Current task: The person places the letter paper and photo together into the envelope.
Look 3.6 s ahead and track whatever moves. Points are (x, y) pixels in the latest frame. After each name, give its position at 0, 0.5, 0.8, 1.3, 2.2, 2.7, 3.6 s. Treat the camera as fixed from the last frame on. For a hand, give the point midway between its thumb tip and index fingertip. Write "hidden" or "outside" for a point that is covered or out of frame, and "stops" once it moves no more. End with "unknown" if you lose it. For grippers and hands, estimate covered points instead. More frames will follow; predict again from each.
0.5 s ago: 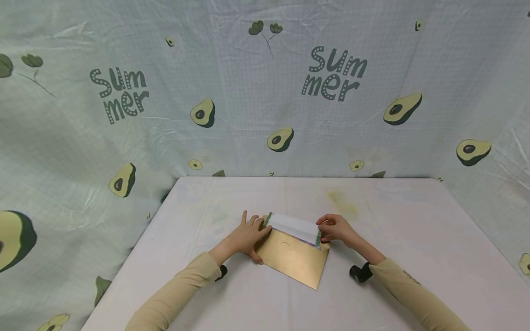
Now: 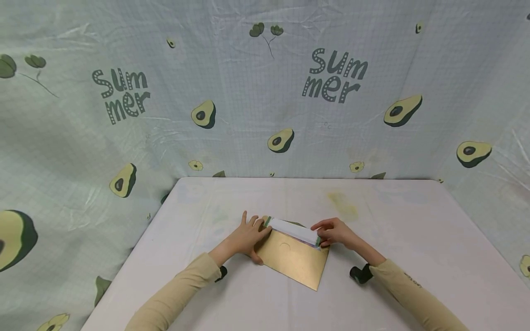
right hand: (312, 231) (310, 235) (308, 239) stops

